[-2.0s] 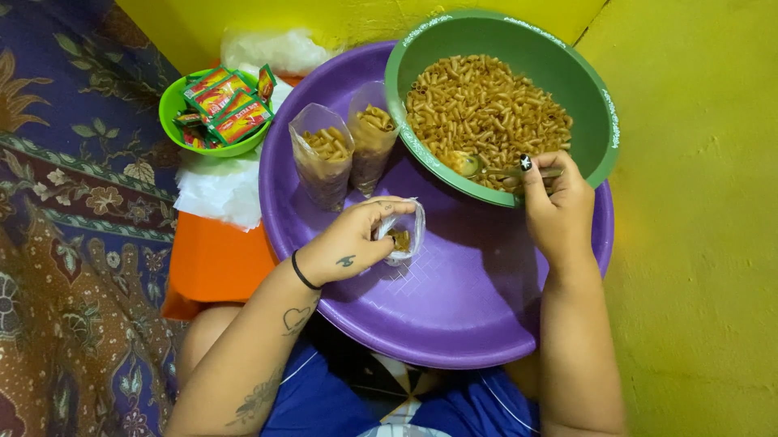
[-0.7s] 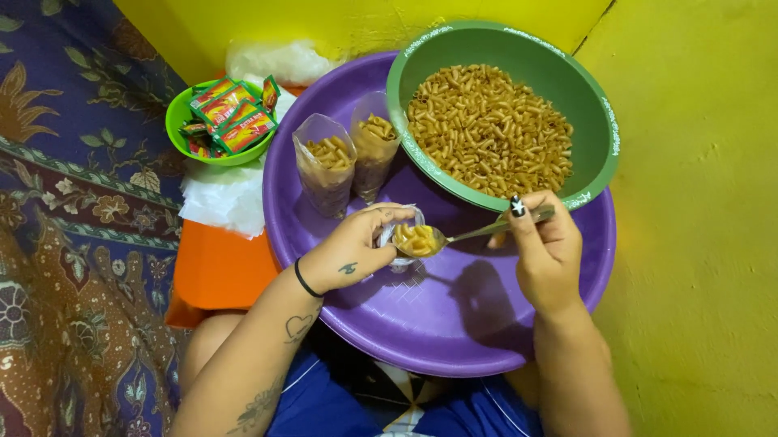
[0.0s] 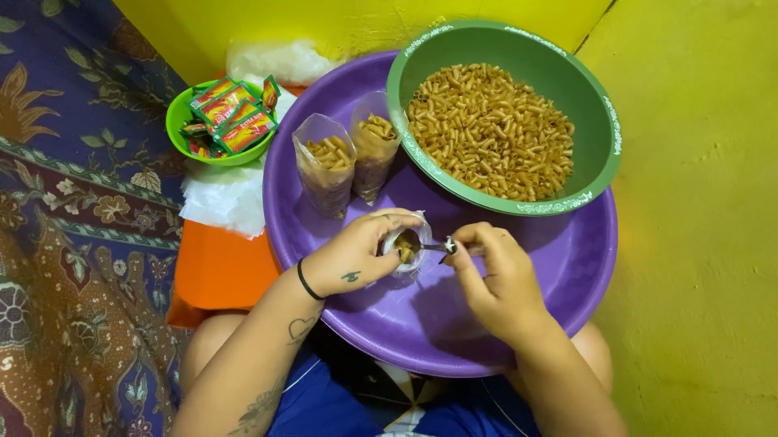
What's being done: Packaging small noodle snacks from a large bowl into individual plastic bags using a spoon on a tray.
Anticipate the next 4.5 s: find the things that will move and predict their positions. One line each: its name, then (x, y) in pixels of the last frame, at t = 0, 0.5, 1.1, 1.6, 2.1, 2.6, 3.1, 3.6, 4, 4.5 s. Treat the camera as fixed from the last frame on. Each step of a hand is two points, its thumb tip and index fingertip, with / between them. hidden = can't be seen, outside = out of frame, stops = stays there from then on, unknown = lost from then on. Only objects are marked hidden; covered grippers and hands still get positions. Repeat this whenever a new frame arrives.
clear plastic snack bag: (407, 248) (403, 247) (400, 254) (400, 257) (402, 263) (405, 258) (403, 250) stops
left hand: (392, 257)/(421, 223) (386, 253)/(414, 219) (387, 245)/(395, 238) (380, 243)/(394, 239) (383, 249)/(384, 240) (384, 248)/(402, 249) (382, 248)/(410, 228) (381, 242)/(402, 236) (383, 248)/(408, 232) (381, 245)/(407, 226)
right hand: (455, 249)/(454, 252) (439, 257)/(426, 246) (447, 254)/(442, 268) (447, 254)/(448, 270) (452, 256)/(453, 274) (464, 250)/(458, 270) (466, 248)/(459, 268) (466, 244)/(458, 268) stops

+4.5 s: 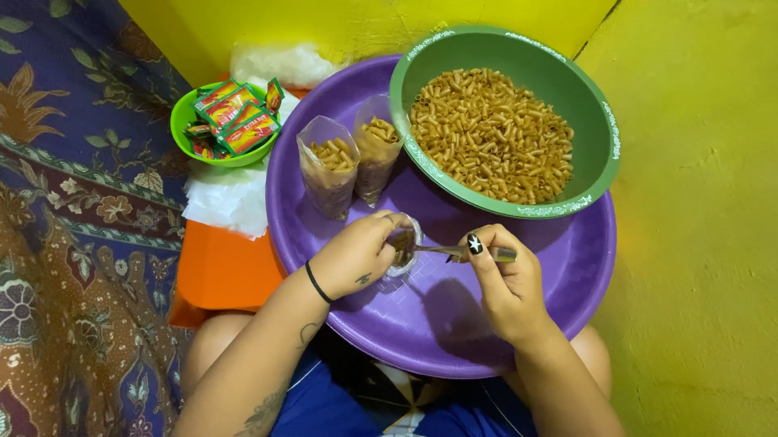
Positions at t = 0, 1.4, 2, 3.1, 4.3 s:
metal spoon: (447, 250) (448, 250) (442, 259) (553, 190) (522, 117)
right hand: (474, 244)/(464, 268) (473, 246)/(464, 269) (467, 253)/(462, 279) (589, 201)/(601, 189) (552, 143)/(539, 122)

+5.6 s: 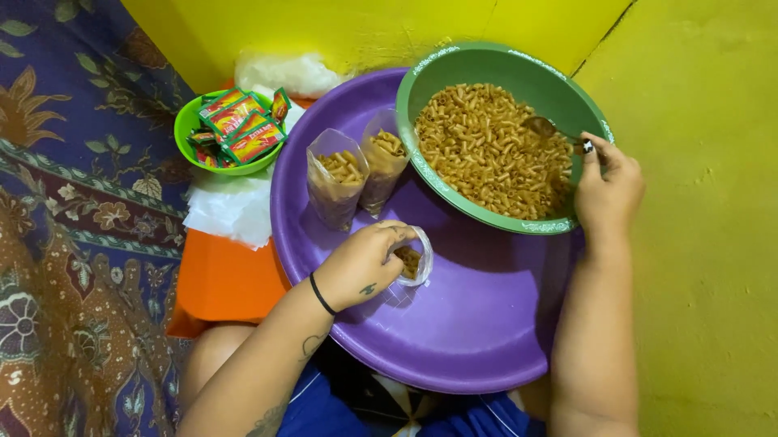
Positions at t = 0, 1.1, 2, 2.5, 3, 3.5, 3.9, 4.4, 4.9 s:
metal spoon: (568, 138) (583, 163) (558, 147) (537, 163) (550, 160) (506, 221) (441, 253) (440, 249) (441, 259)
left hand: (390, 260)/(415, 236) (391, 263)/(417, 237) (390, 263)/(417, 241) (392, 264)/(419, 242) (391, 264)/(419, 242) (393, 264)/(418, 242) (395, 265)/(419, 243) (395, 263)/(421, 236) (397, 261)/(406, 249)
right hand: (591, 157)/(588, 139) (608, 146)/(602, 143) (587, 145)/(581, 137) (566, 151)/(555, 153) (615, 145)/(605, 145) (558, 189)/(558, 180) (469, 243)/(462, 234) (459, 251)/(450, 247) (456, 257)/(457, 271)

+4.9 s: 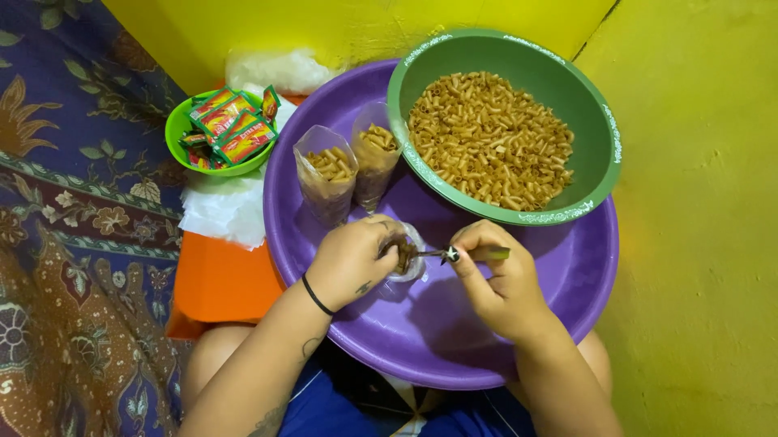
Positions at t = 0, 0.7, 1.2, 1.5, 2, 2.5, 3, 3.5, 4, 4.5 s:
clear plastic snack bag: (406, 256) (407, 256) (402, 268) (407, 270) (403, 272) (408, 263) (406, 264) (404, 261) (399, 271) (399, 267)
left hand: (392, 254)/(402, 242) (384, 249)/(407, 241) (384, 254)/(396, 249) (384, 257)/(387, 254) (384, 254)/(394, 249) (390, 256)/(415, 251) (388, 254)/(410, 248) (384, 255)/(405, 243) (391, 261)/(397, 248) (389, 248)/(388, 233)

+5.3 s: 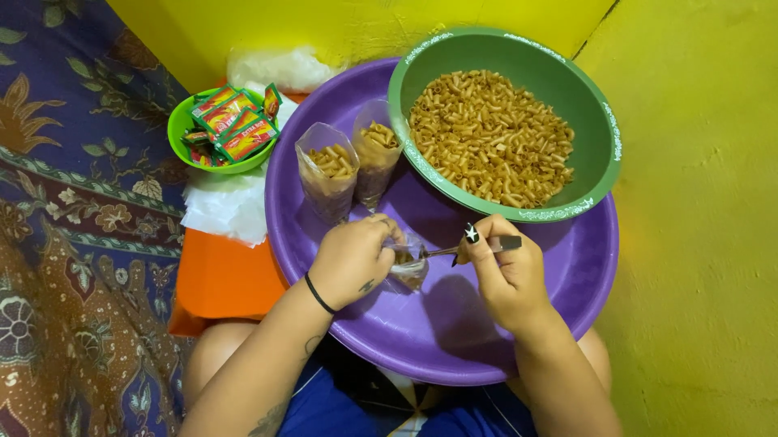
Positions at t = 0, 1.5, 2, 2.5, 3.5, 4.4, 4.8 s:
left hand: (384, 252)/(395, 249) (389, 253)/(413, 240) (388, 255)/(411, 238) (389, 250)/(398, 238) (389, 248)/(399, 235) (385, 255)/(405, 236) (390, 263)/(418, 234)

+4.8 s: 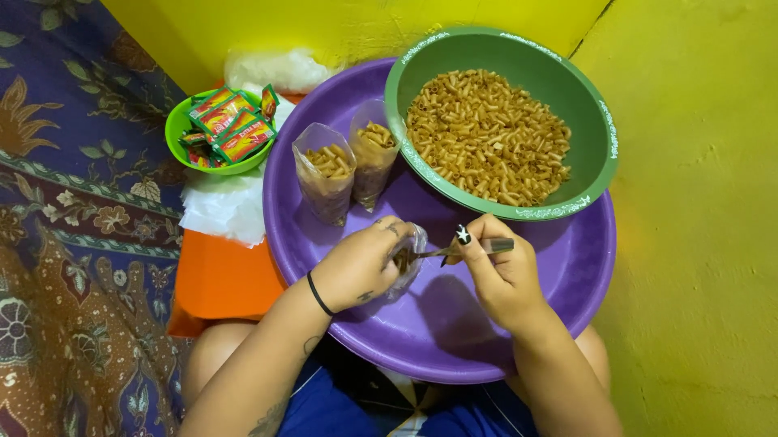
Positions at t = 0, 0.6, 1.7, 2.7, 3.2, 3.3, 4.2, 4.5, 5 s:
metal spoon: (442, 252) (531, 198) (563, 166) (552, 183) (548, 185) (538, 192) (432, 245) (430, 247) (475, 283)
clear plastic snack bag: (405, 259) (399, 243) (404, 245) stops
left hand: (389, 263)/(417, 233) (379, 248)/(407, 219) (383, 251)/(408, 223) (385, 253)/(410, 226) stops
right hand: (461, 234)/(453, 255) (620, 191)/(617, 204) (586, 182)/(584, 152) (613, 171)/(603, 164) (621, 178)/(614, 167) (615, 184)/(605, 171) (453, 237)/(443, 207) (450, 253)/(425, 220) (542, 274)/(518, 277)

